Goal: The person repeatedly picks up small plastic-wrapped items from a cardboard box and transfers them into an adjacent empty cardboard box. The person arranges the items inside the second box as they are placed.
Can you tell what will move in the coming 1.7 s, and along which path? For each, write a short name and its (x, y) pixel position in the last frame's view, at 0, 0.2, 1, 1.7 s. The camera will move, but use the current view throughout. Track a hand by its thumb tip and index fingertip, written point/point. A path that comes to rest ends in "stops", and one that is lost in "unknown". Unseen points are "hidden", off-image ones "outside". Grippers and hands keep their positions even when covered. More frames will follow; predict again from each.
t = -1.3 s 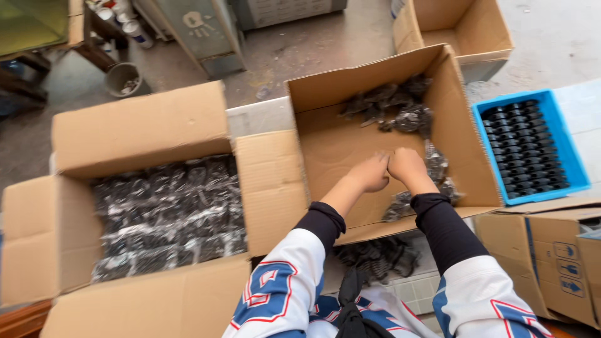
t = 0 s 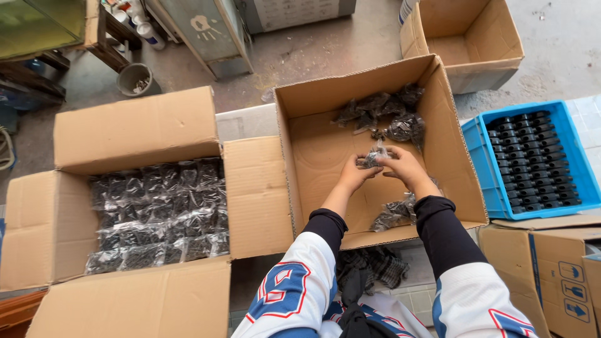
plastic-wrapped black item: (374, 158) (353, 150) (194, 175) hidden
left hand: (388, 171)/(370, 157) (369, 162)/(349, 148) (198, 191)/(202, 186) (223, 183)/(220, 158)
right hand: (376, 166)/(380, 153) (351, 152)/(354, 138) (201, 181)/(196, 183) (227, 188)/(229, 169)

